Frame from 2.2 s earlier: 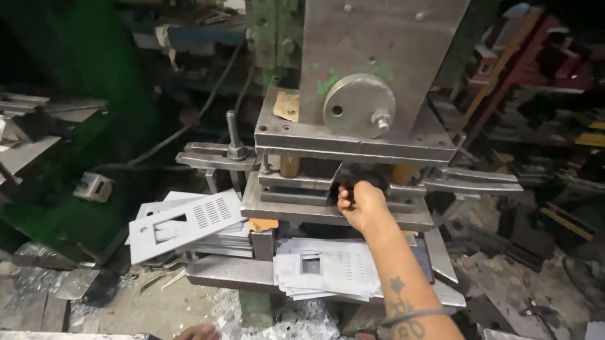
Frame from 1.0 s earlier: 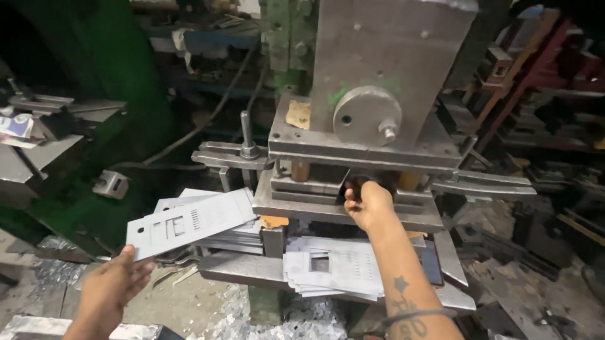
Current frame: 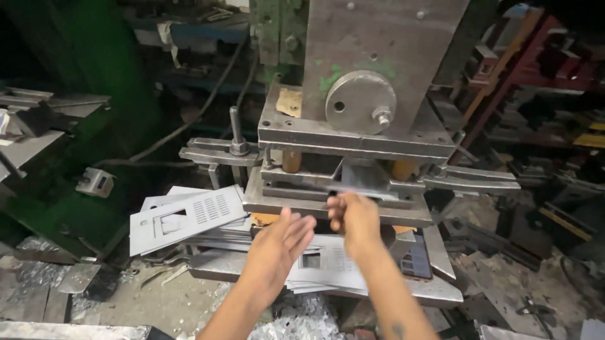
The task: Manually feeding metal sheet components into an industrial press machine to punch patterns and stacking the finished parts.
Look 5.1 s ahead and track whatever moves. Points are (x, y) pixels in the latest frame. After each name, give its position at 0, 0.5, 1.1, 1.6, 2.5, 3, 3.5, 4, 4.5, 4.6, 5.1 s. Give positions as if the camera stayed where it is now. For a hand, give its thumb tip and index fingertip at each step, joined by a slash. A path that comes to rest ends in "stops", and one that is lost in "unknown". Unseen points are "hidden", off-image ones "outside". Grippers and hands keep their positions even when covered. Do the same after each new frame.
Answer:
slotted grey metal plate: (357, 191) (356, 183) (356, 180) (354, 186) (327, 263) (327, 263) (327, 263) (327, 263) (327, 263) (327, 263) hidden
slotted grey metal plate: (187, 218) (187, 218) (181, 222) (173, 226) (122, 227) (347, 195) (355, 182) (354, 182) (351, 187) (351, 187) (338, 256)
slotted grey metal plate: hidden hidden hidden hidden hidden (165, 231) (165, 231) (165, 231) (139, 243) (136, 247) (188, 226)
left hand: (279, 210)/(298, 217) (164, 292)/(182, 295) (127, 246)/(138, 257) (113, 252)/(123, 260) (29, 262)/(44, 261) (284, 208)/(299, 209) (199, 317)/(210, 312) (89, 268)/(127, 270) (80, 278)/(88, 280) (78, 283)/(85, 284) (119, 264)/(128, 265)
right hand: (346, 196)/(338, 197) (356, 193)/(352, 186) (350, 192)/(345, 185) (351, 192)/(344, 185) (342, 297)/(334, 308) (355, 206)/(344, 213) (348, 192)/(342, 190) (345, 189)/(341, 190) (348, 184)/(342, 184) (350, 182)/(345, 182) (354, 283)/(347, 291)

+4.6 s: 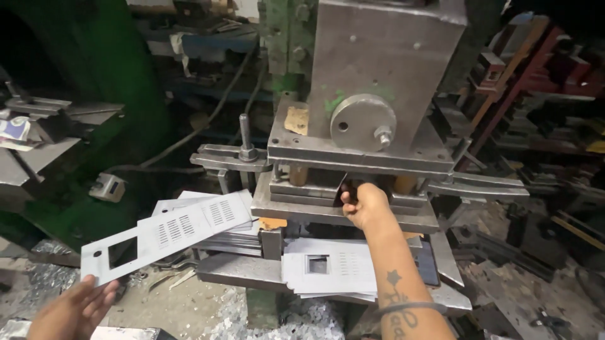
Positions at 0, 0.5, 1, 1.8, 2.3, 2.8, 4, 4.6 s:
slotted grey metal plate: (354, 188) (342, 256) (334, 264) (334, 264) (334, 264) hidden hidden hidden
slotted grey metal plate: (144, 246) (194, 226) (366, 193) (364, 183) (362, 190) (349, 251) (335, 261) (335, 261)
slotted grey metal plate: hidden hidden (192, 222) (192, 222) (181, 232) (172, 233) (361, 182) (361, 184)
left hand: (88, 280)/(95, 282) (127, 262)/(136, 263) (288, 217)/(300, 217) (120, 263)/(148, 270) (119, 262)/(130, 265) (103, 269)/(111, 273) (138, 270)/(166, 273) (138, 259)/(157, 260)
right hand: (353, 183)/(348, 183) (357, 283)/(350, 291) (349, 196)/(339, 197) (357, 191)/(350, 190) (359, 191)/(352, 186) (366, 275)/(360, 277) (358, 192)/(353, 189) (361, 190)/(352, 185)

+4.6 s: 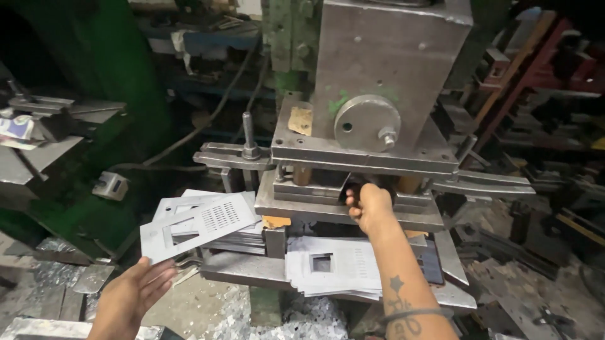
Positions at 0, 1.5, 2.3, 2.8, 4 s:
slotted grey metal plate: (363, 186) (337, 264) (337, 264) (337, 264) hidden
slotted grey metal plate: (198, 227) (364, 183) (368, 181) (364, 187) (339, 263)
slotted grey metal plate: hidden (198, 228) (200, 226) (179, 243) (365, 180)
left hand: (140, 260)/(159, 261) (198, 303)/(206, 302) (151, 259)/(158, 258) (123, 280)/(133, 279) (292, 221)/(301, 222)

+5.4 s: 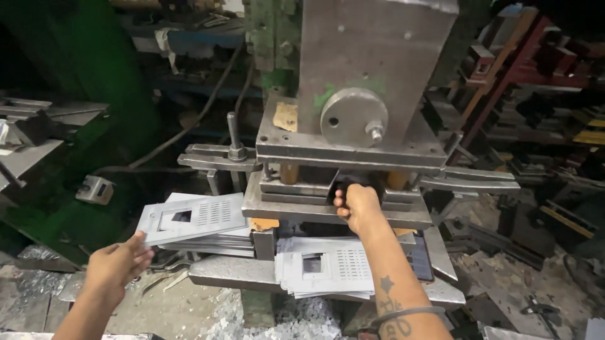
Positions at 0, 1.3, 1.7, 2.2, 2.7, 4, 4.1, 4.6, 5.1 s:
slotted grey metal plate: (350, 185) (332, 262) (332, 262) (332, 262) (332, 262) hidden hidden hidden hidden
slotted grey metal plate: (192, 218) (240, 232) (364, 187) (355, 179) (356, 179) (332, 260) stops
slotted grey metal plate: hidden (185, 226) (185, 226) (185, 226) (195, 224) (336, 215) (349, 199) (360, 178) (357, 180)
left hand: (136, 234)/(141, 245) (171, 256)/(190, 255) (289, 216)/(307, 220) (162, 302)/(178, 303) (123, 246)/(139, 258) (274, 222)/(285, 222) (287, 207)/(298, 209) (201, 297)/(210, 293) (134, 243)/(157, 251)
right hand: (349, 194)/(343, 190) (330, 302)/(321, 303) (357, 190)/(346, 191) (349, 192)/(343, 188) (350, 191)/(341, 188) (349, 251)/(338, 247) (355, 215)/(344, 216) (358, 187)/(352, 184) (352, 191)/(346, 189)

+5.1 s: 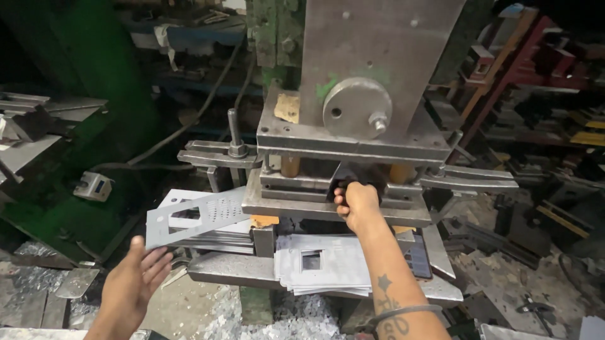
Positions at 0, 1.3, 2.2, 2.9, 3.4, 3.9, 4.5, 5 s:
slotted grey metal plate: (353, 179) (326, 260) (326, 260) (326, 260) hidden hidden hidden hidden
slotted grey metal plate: (198, 216) (341, 193) (355, 178) (355, 181) (340, 265) hidden hidden hidden
stack of corner-notched metal plates: (326, 267) (326, 267) (326, 267) (326, 267) (330, 268) (323, 275) (337, 312) (336, 273)
left hand: (127, 241)/(151, 249) (281, 205)/(292, 207) (216, 297)/(224, 296) (219, 287)/(227, 282) (329, 244)/(320, 230) (338, 251)/(317, 246) (327, 304)/(310, 306) (319, 273)/(328, 269)
right hand: (348, 191)/(342, 188) (349, 215)/(337, 210) (349, 190)/(342, 186) (352, 193)/(349, 196) (330, 311)/(326, 325) (342, 302)/(324, 306) (344, 320)/(341, 298) (341, 296)/(359, 257)

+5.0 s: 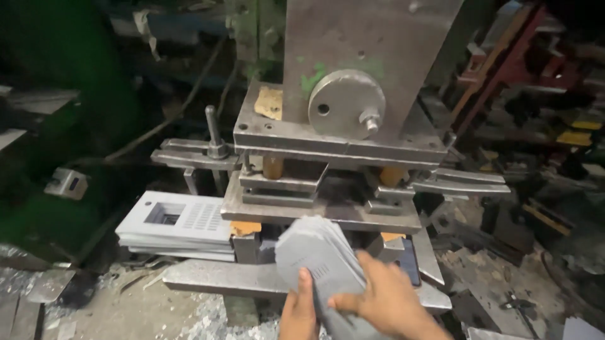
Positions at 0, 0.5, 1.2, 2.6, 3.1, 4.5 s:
stack of corner-notched metal plates: (323, 274) (311, 256) (325, 265) (323, 266) (316, 264) (309, 261)
left hand: (306, 273)/(316, 269) (308, 277)/(261, 243) (299, 272)/(271, 232) (298, 274)/(279, 241) (297, 275)/(280, 242) (295, 270)/(274, 237)
right hand: (328, 298)/(347, 257) (315, 280)/(329, 236) (357, 297)/(389, 271) (359, 292)/(384, 270) (322, 287)/(335, 235) (320, 282)/(322, 246)

